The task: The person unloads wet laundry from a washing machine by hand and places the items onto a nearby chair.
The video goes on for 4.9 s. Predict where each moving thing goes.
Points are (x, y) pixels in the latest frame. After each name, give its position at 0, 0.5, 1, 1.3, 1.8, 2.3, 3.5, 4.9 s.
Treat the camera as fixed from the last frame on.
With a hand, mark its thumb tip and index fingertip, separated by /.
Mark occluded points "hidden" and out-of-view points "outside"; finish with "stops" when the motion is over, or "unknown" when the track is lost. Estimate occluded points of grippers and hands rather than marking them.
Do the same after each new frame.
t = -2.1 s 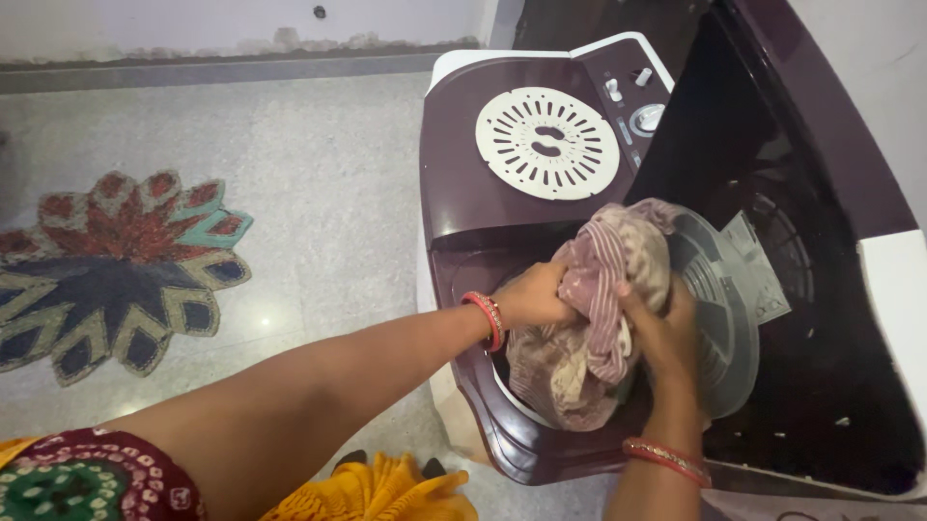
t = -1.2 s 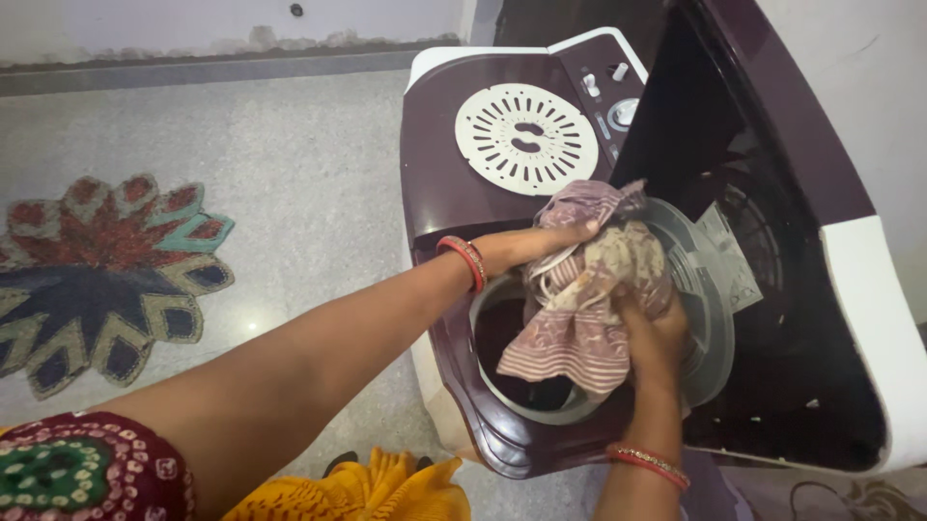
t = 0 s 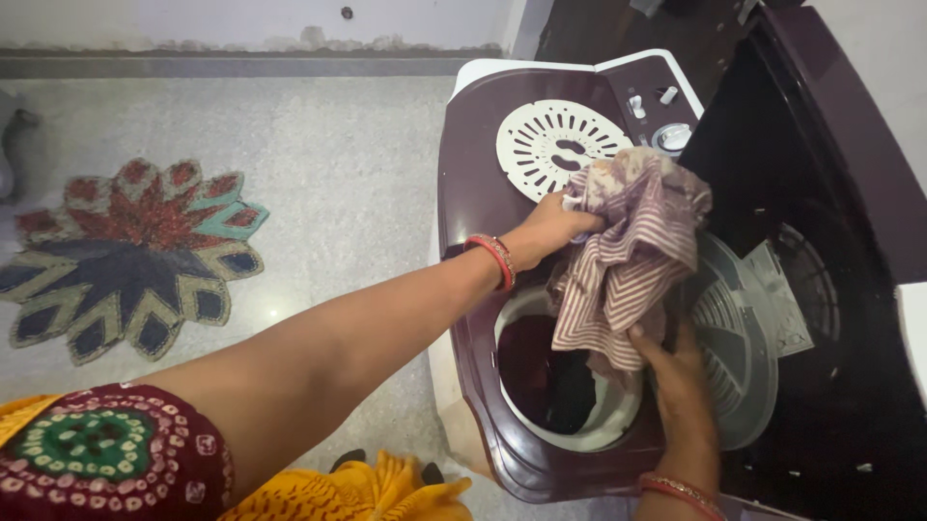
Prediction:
mauve striped patterned cloth: (630, 253) (624, 271) (597, 328) (595, 378) (617, 317) (629, 316) (631, 301) (652, 293)
left hand: (601, 223)/(602, 206) (596, 245)/(606, 240) (578, 295)/(547, 252) (586, 364)/(618, 317) (635, 302)/(632, 297) (685, 283)/(677, 255) (629, 252)/(629, 212) (630, 266)/(604, 273)
right hand: (634, 330)/(663, 295) (667, 331)/(649, 322) (655, 340)/(654, 341) (679, 317)/(667, 323) (664, 344)/(691, 314) (654, 320)/(687, 326) (683, 317)/(682, 306) (710, 320)/(713, 302)

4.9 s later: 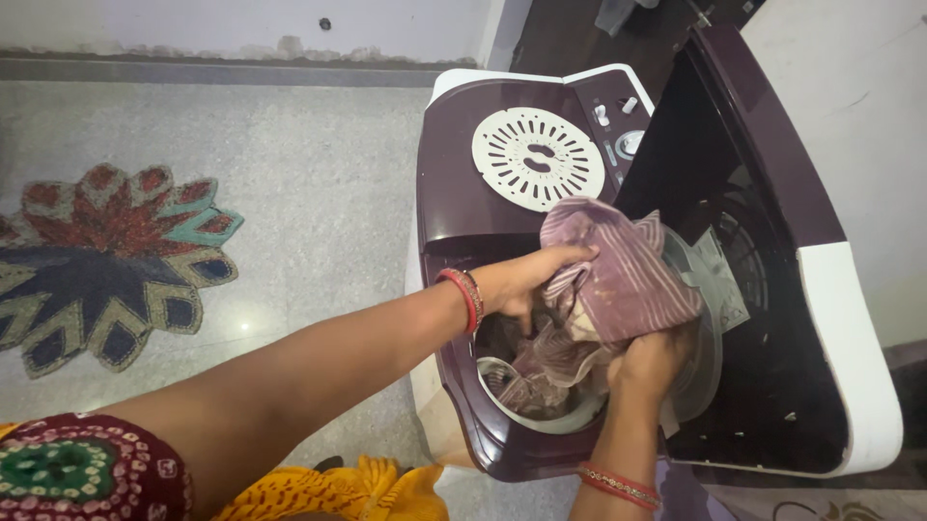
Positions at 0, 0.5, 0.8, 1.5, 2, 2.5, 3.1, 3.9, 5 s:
mauve striped patterned cloth: (616, 278) (606, 302) (606, 372) outside outside outside hidden hidden hidden
left hand: (595, 252)/(574, 263) (579, 269)/(597, 291) (593, 351)/(596, 361) outside outside outside unknown
right hand: (666, 300)/(669, 284) (661, 343)/(644, 323) (661, 418)/(636, 373) outside outside unknown

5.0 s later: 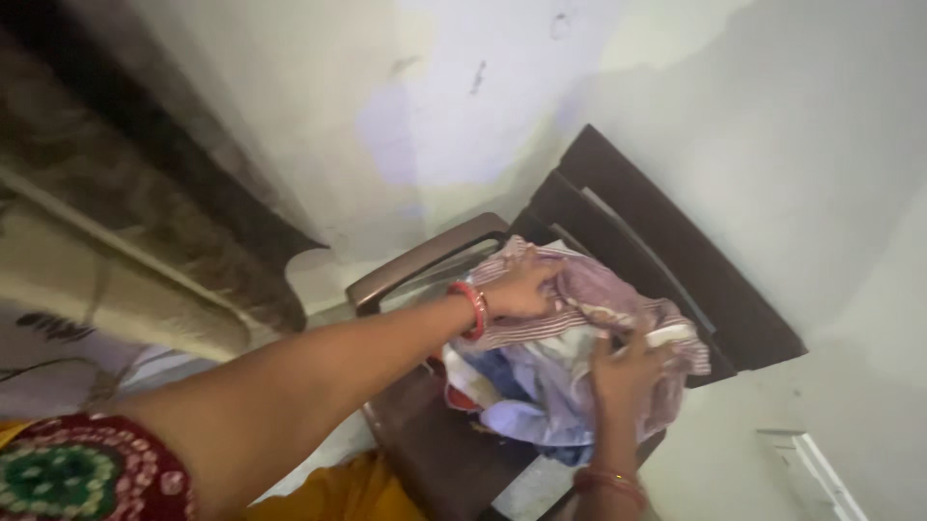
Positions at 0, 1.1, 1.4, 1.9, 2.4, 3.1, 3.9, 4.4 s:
mauve striped patterned cloth: (594, 301) (587, 306) (570, 291) (458, 307) hidden hidden hidden hidden
left hand: (551, 307)/(564, 263) (554, 328)/(566, 289) (505, 298)/(519, 279) (232, 387)/(236, 362) outside unknown
right hand: (600, 334)/(645, 312) (554, 343)/(592, 330) (567, 333)/(606, 324) (318, 346)/(336, 313) outside outside unknown

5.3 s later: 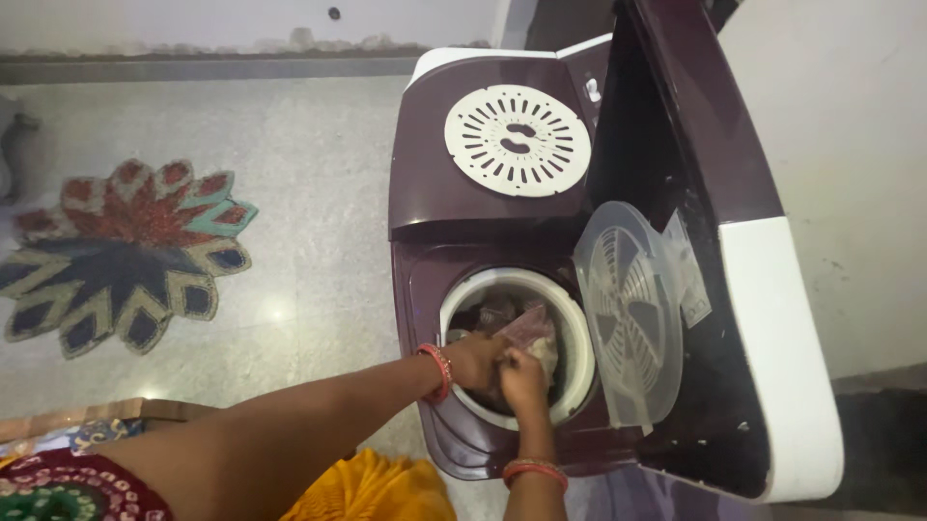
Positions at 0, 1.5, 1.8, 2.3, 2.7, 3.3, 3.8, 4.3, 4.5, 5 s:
mauve striped patterned cloth: (519, 340) (510, 349) (521, 329) (520, 363) (514, 334) (529, 387) (514, 339) (516, 352) (527, 330) (546, 300)
left hand: (494, 392)/(506, 351) (517, 309)/(535, 288) (535, 284)/(561, 260) (538, 348)/(580, 272) (535, 291)/(546, 271) (531, 373)/(582, 305) (548, 265)/(550, 245) (555, 326)/(587, 271) (564, 262)/(570, 257) (564, 210)/(588, 206)
right hand: (501, 359)/(504, 353) (552, 328)/(576, 325) (528, 341)/(560, 357) (580, 315)/(587, 308) (523, 352)/(571, 326) (581, 323)/(601, 304) (540, 342)/(574, 332) (609, 299)/(594, 287) (552, 324)/(583, 296) (630, 301)/(609, 299)

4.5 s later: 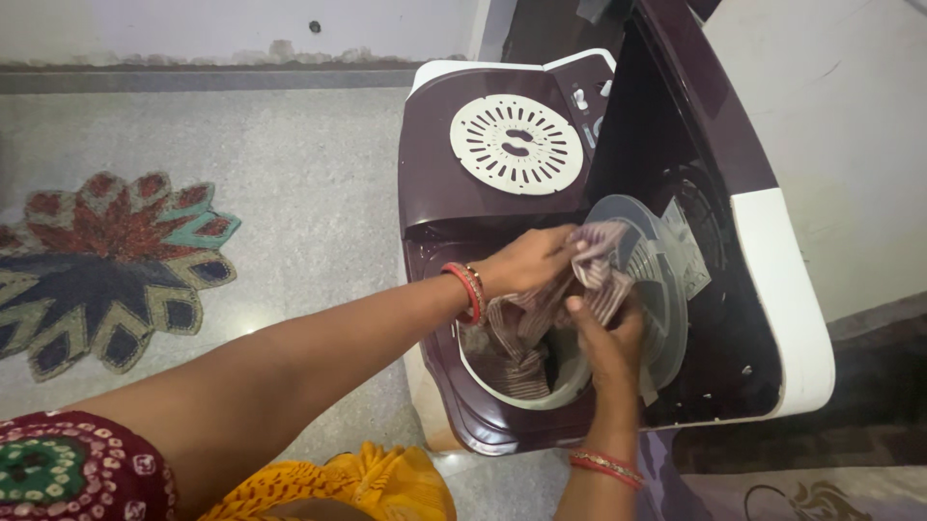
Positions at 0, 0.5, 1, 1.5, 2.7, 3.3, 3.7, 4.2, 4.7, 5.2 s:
mauve striped patterned cloth: (562, 301) (576, 274) (583, 249) (591, 229) (585, 294) (543, 255) (553, 288) (573, 328) (623, 503) outside
left hand: (583, 245)/(584, 243) (584, 198)/(602, 196) (614, 214)/(627, 173) (603, 159)/(606, 142) (551, 372)/(568, 284) (493, 221)/(511, 216) (526, 251)/(532, 231) (582, 293)/(572, 270) (610, 513)/(661, 425) outside
right hand: (574, 301)/(598, 276) (640, 278)/(621, 278) (544, 281)/(651, 253) (575, 297)/(594, 293) (623, 272)/(660, 217) (597, 295)/(604, 275) (539, 346)/(616, 268) (563, 355)/(625, 309) outside/(686, 490) outside

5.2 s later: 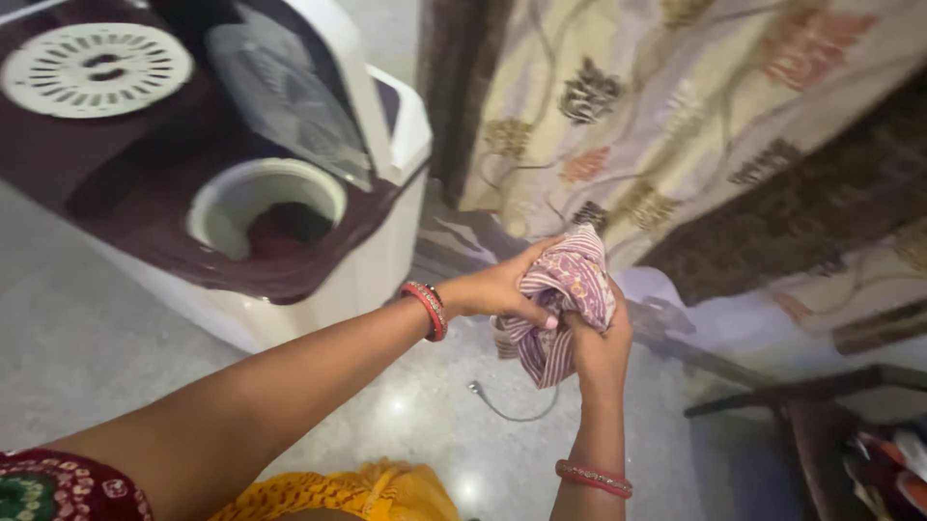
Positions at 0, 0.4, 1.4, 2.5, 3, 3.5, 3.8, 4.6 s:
mauve striped patterned cloth: (561, 301) (762, 403) outside outside outside outside outside outside
left hand: (548, 324)/(562, 243) (731, 403)/(765, 347) outside outside outside outside outside outside
right hand: (568, 310)/(593, 271) (769, 410)/(800, 376) outside outside outside outside outside outside

